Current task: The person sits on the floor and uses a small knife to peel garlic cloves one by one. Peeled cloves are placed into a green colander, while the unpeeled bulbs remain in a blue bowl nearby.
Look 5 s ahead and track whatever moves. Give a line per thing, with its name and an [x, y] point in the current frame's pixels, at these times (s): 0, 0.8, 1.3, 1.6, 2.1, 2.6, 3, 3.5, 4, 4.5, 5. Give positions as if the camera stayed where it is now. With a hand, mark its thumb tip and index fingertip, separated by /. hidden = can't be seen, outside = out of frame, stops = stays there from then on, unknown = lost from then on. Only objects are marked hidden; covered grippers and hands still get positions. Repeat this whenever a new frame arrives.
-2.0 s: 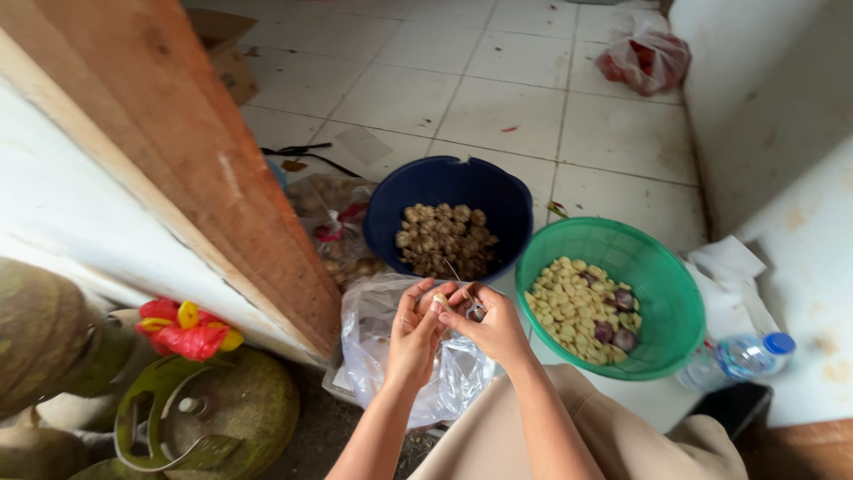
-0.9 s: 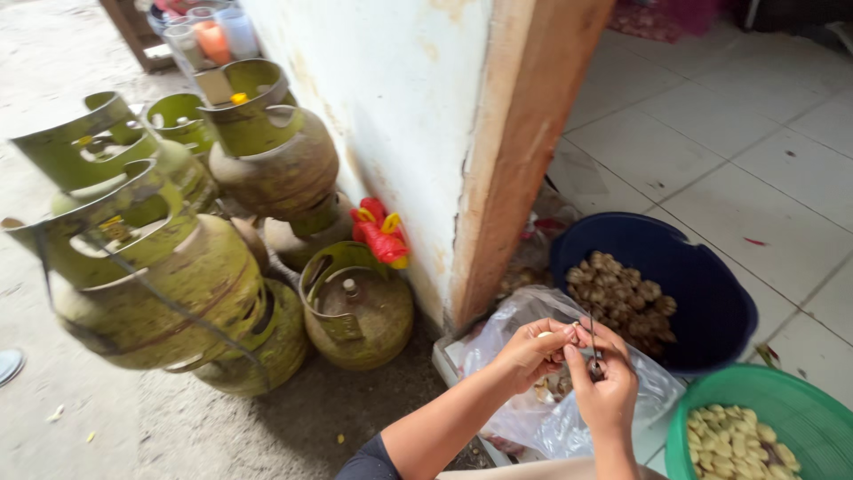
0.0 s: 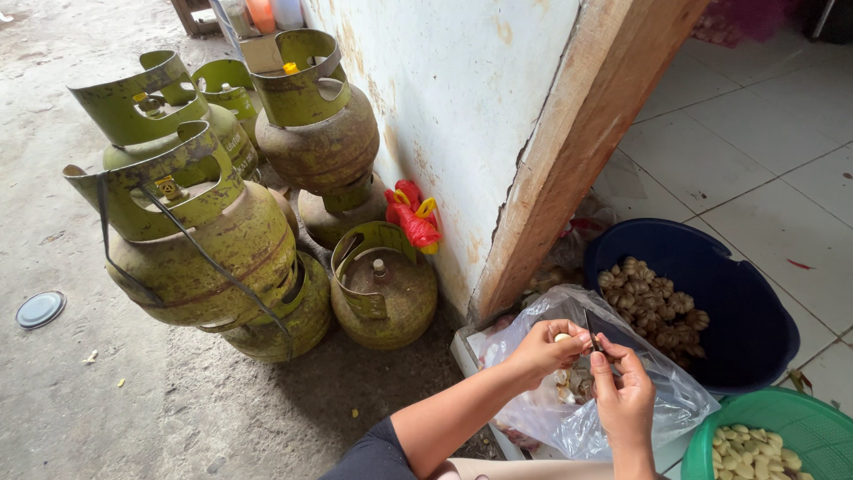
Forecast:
small knife: [593, 339] [628, 373] [630, 380] [614, 372] [616, 371] [616, 379] [619, 381] [639, 382] [643, 395] [726, 433] [685, 430]
garlic clove: [586, 341] [594, 359] [592, 353] [596, 353] [603, 352] [602, 352] [601, 354] [585, 344] [586, 360] hidden hidden
garlic clove: hidden hidden hidden hidden hidden hidden hidden hidden hidden [593, 387] [633, 389]
left hand: [586, 338]/[584, 341] [597, 358]/[599, 355] [591, 357]/[596, 348] [594, 356]/[595, 347] [600, 355]/[603, 348] [594, 347]/[600, 339] [600, 360]/[597, 352] [586, 344]/[589, 339] [584, 351]/[585, 352] [593, 375]/[617, 361] [629, 392]/[637, 370]
right hand: [595, 355]/[598, 339] [634, 372]/[629, 374] [624, 378]/[627, 358] [606, 377]/[606, 355] [618, 377]/[611, 358] [620, 376]/[612, 356] [623, 379]/[611, 358] [636, 378]/[629, 357] [607, 382]/[615, 376] [703, 402]/[703, 400] [660, 406]/[661, 399]

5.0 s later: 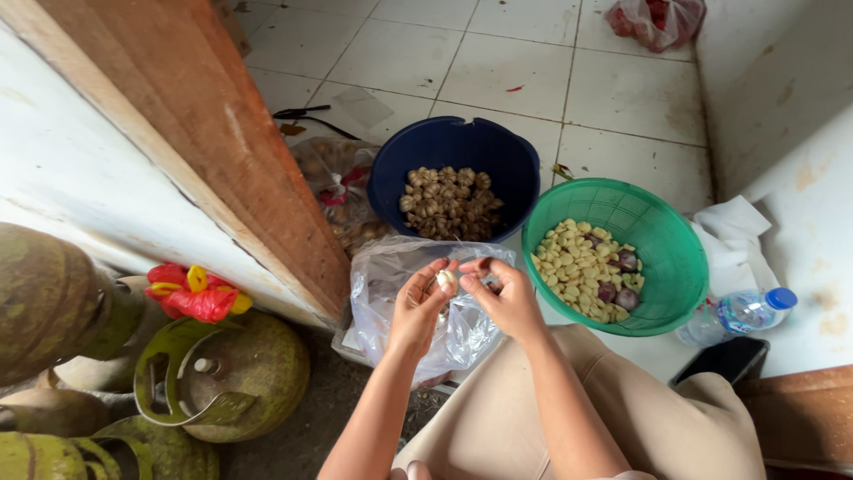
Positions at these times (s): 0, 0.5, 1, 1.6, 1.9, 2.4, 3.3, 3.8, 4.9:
small knife: [490, 280] [471, 273] [455, 270] [455, 267] [459, 267] [455, 269] [483, 259] [457, 252] [428, 276]
garlic clove: [446, 280] [439, 285] [441, 284] [438, 284] [440, 282] [429, 279] [449, 265] [426, 268] [419, 272]
left hand: [447, 283]/[444, 260] [449, 303]/[445, 266] [440, 297]/[439, 269] [439, 296]/[435, 269] [443, 297]/[435, 271] [436, 288]/[426, 267] [402, 264]/[407, 252] [428, 272]/[427, 266] [420, 276]/[413, 273]
right hand: [465, 279]/[465, 271] [450, 288]/[455, 287] [451, 286]/[445, 279] [449, 279]/[443, 273] [449, 279]/[441, 276] [437, 280]/[435, 276] [457, 266]/[456, 260] [453, 264]/[441, 250] [432, 276]/[426, 275]

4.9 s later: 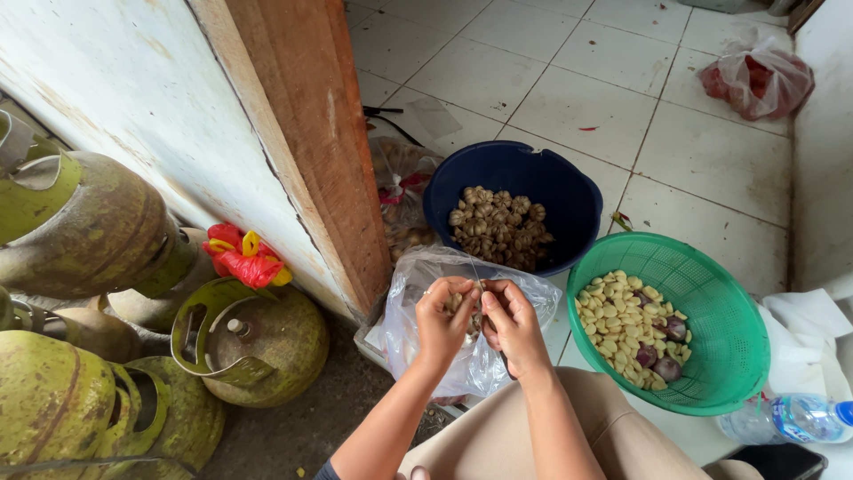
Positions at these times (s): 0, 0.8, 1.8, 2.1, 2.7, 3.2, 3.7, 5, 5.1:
garlic clove: [475, 288] [469, 287] [448, 282] [455, 282] [469, 285] [461, 294] [450, 293] [448, 297] [458, 301]
left hand: [475, 292]/[468, 288] [475, 292]/[468, 283] [436, 278]/[448, 275] [445, 280]/[454, 279] [455, 290]/[463, 279] [464, 300]/[461, 285] [453, 292]/[448, 288] [448, 293]/[443, 291] [452, 296]/[448, 296]
right hand: [487, 295]/[480, 292] [490, 296]/[482, 294] [471, 305]/[471, 275] [469, 301]/[462, 284] [490, 293]/[480, 275] [494, 292]/[482, 276] [475, 302]/[477, 282] [470, 312]/[473, 292] [467, 310]/[474, 298]

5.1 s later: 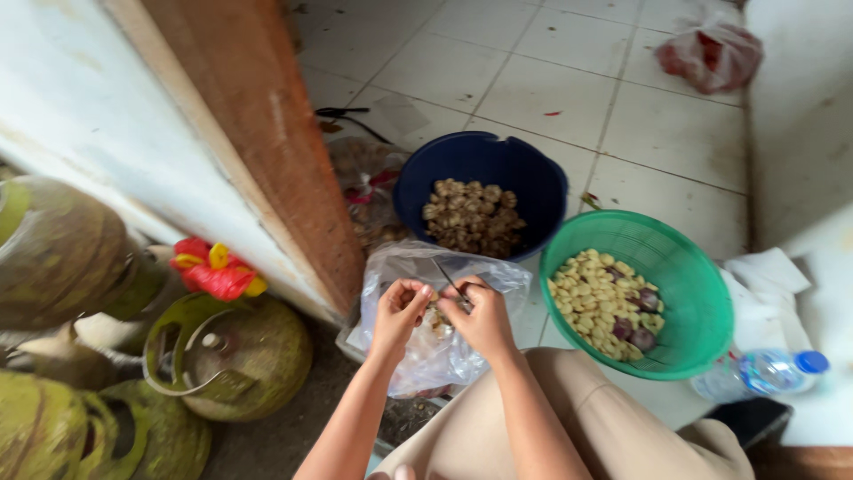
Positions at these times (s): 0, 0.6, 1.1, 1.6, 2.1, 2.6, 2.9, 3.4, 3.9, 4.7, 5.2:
small knife: [453, 285] [593, 284] [485, 298] [477, 273] [493, 264] [480, 259] [472, 253] [479, 253] [470, 255] [475, 252] [469, 260]
garlic clove: [432, 293] [565, 258] hidden hidden hidden hidden hidden hidden hidden hidden hidden
garlic clove: hidden [450, 296] [453, 290] [441, 290] [464, 274] [451, 272] [450, 271] [458, 264] [457, 263] [460, 264] [450, 267]
left hand: [426, 289]/[423, 290] [449, 301]/[454, 275] [450, 299]/[452, 281] [443, 292]/[443, 281] [448, 277]/[446, 267] [430, 260]/[434, 251] [428, 256]/[431, 248] [444, 272]/[445, 272] [445, 276]/[442, 272] [428, 265]/[429, 258] [456, 270]/[454, 266]
right hand: [440, 302]/[446, 289] [566, 266]/[581, 264] [450, 300]/[466, 295] [462, 285]/[458, 289] [478, 271]/[477, 272] [462, 274]/[457, 270] [457, 274]/[448, 272] [459, 264]/[457, 264] [455, 267]/[457, 263] [456, 269]/[461, 262] [448, 273]/[456, 267]

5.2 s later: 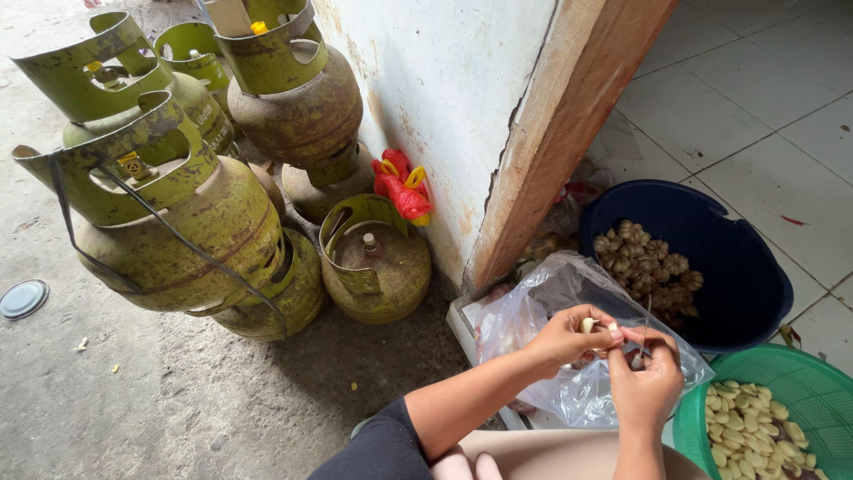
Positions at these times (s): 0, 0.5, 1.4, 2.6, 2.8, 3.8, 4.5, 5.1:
small knife: [644, 336] [614, 321] [610, 325] [616, 343] [619, 343] [607, 351] [606, 344] [613, 351]
garlic clove: [613, 328] [604, 314] [601, 320] [595, 340] [599, 338] [581, 319] [588, 321] [589, 318]
left hand: [616, 334]/[613, 328] [599, 312]/[600, 315] [601, 318]/[595, 320] [593, 330]/[594, 340] [597, 328]/[602, 336] [585, 327]/[584, 315] [596, 329]/[591, 317] [599, 327]/[592, 315]
right hand: [612, 333]/[624, 333] [611, 339]/[612, 313] [606, 338]/[605, 329] [619, 356]/[617, 364] [623, 357]/[621, 363] [602, 349]/[601, 326] [605, 348]/[599, 332] [610, 350]/[604, 329]

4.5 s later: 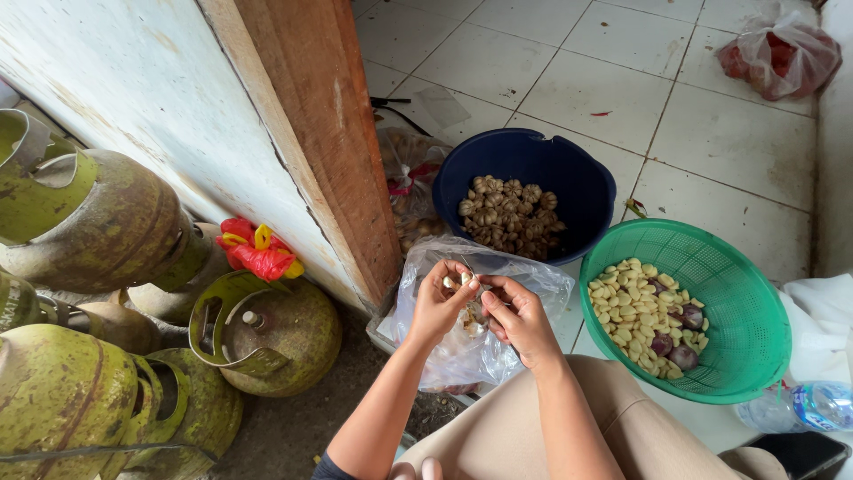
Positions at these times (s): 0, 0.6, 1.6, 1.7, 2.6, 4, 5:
small knife: [486, 291] [492, 294] [489, 288] [489, 288] [493, 283] [536, 287] [504, 302]
garlic clove: [467, 279] [463, 276] [463, 276] [462, 274] [481, 277] [492, 292] [481, 286]
left hand: [475, 282]/[468, 274] [474, 280]/[465, 273] [472, 280]/[466, 270] [471, 279]/[464, 271] [470, 273]/[471, 275] [503, 298]/[509, 281] [481, 289]/[482, 277]
right hand: [486, 295]/[478, 284] [488, 295]/[477, 280] [489, 296]/[480, 279] [488, 297]/[478, 281] [496, 292]/[487, 280] [510, 290]/[514, 298] [504, 310]/[494, 293]

